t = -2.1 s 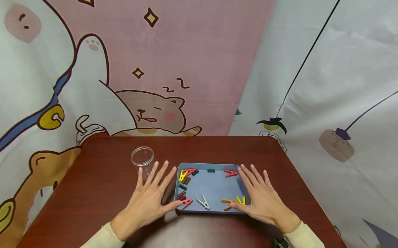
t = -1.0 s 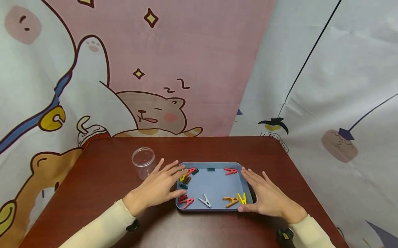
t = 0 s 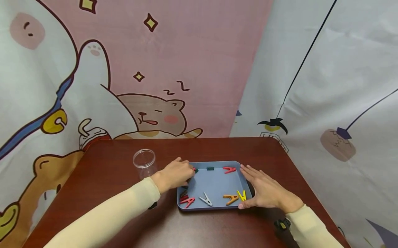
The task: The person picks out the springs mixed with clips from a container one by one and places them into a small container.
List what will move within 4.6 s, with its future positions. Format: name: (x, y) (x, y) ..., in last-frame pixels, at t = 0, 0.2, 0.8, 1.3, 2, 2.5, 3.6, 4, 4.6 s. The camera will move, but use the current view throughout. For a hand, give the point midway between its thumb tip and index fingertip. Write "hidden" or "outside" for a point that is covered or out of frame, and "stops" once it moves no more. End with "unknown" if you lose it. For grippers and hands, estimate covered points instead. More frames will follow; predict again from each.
brown spring: hidden hidden hidden hidden (184, 166) (167, 159) (143, 156) (143, 155) hidden
left hand: (194, 183) (193, 182) (200, 187) (200, 182) (189, 170) (172, 161) (145, 157) stops

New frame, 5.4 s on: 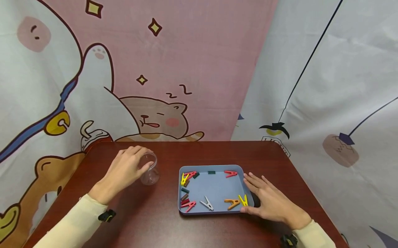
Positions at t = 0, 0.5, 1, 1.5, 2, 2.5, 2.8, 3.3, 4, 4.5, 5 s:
brown spring: (187, 183) (187, 183) (187, 183) hidden hidden hidden hidden hidden hidden (183, 175) (175, 168)
left hand: (155, 159) (175, 167) (190, 182) (195, 186) (193, 186) (192, 185) (193, 186) (194, 184) (193, 183) (186, 178) (180, 170)

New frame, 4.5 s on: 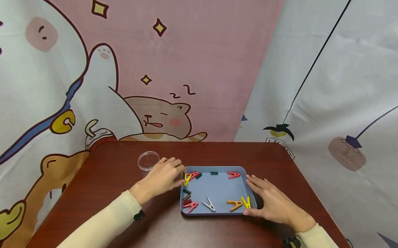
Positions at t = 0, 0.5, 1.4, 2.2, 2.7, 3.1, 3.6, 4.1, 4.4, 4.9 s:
brown spring: (185, 175) (177, 168) (158, 158) (150, 158) (149, 158) hidden hidden hidden hidden hidden
left hand: (189, 179) (182, 170) (162, 160) (154, 158) (154, 159) (154, 158) (154, 158) (157, 158) (160, 160) (176, 170)

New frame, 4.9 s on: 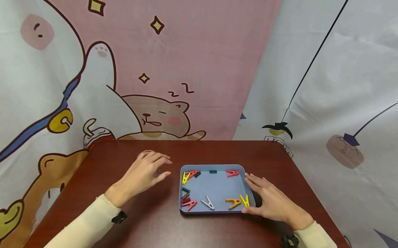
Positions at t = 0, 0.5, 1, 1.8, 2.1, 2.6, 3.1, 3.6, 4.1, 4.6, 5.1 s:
dark green spring: (186, 189) (186, 189) (186, 189) (188, 188) (189, 188) (190, 186) (191, 179) (186, 174) (177, 169) (169, 164) (159, 160)
left hand: (175, 169) (188, 182) (194, 189) (193, 193) (193, 192) (197, 189) (197, 182) (194, 178) (184, 172) (174, 166) (164, 161)

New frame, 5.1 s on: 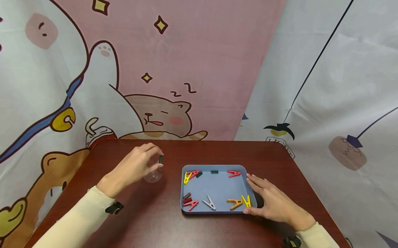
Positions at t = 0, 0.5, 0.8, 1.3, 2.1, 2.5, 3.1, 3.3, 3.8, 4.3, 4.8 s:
dark green spring: (161, 159) (152, 157) (148, 157) (147, 158) (151, 180) stops
left hand: (166, 161) (157, 159) (153, 159) (152, 160) (152, 159) (152, 158) (157, 157) (159, 158) (170, 162) (186, 173) (194, 189)

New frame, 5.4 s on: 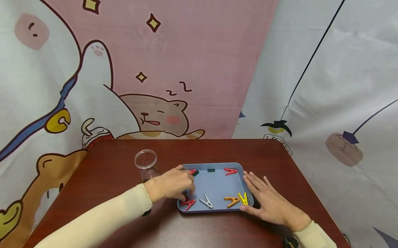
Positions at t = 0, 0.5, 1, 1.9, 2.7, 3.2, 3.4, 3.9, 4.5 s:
red spring: (186, 199) (187, 192) (187, 190) (189, 185) (182, 175) (173, 170) (170, 167) (157, 161) (146, 159)
left hand: (193, 199) (190, 194) (192, 193) (196, 189) (190, 179) (181, 174) (176, 171) (166, 165) (153, 160)

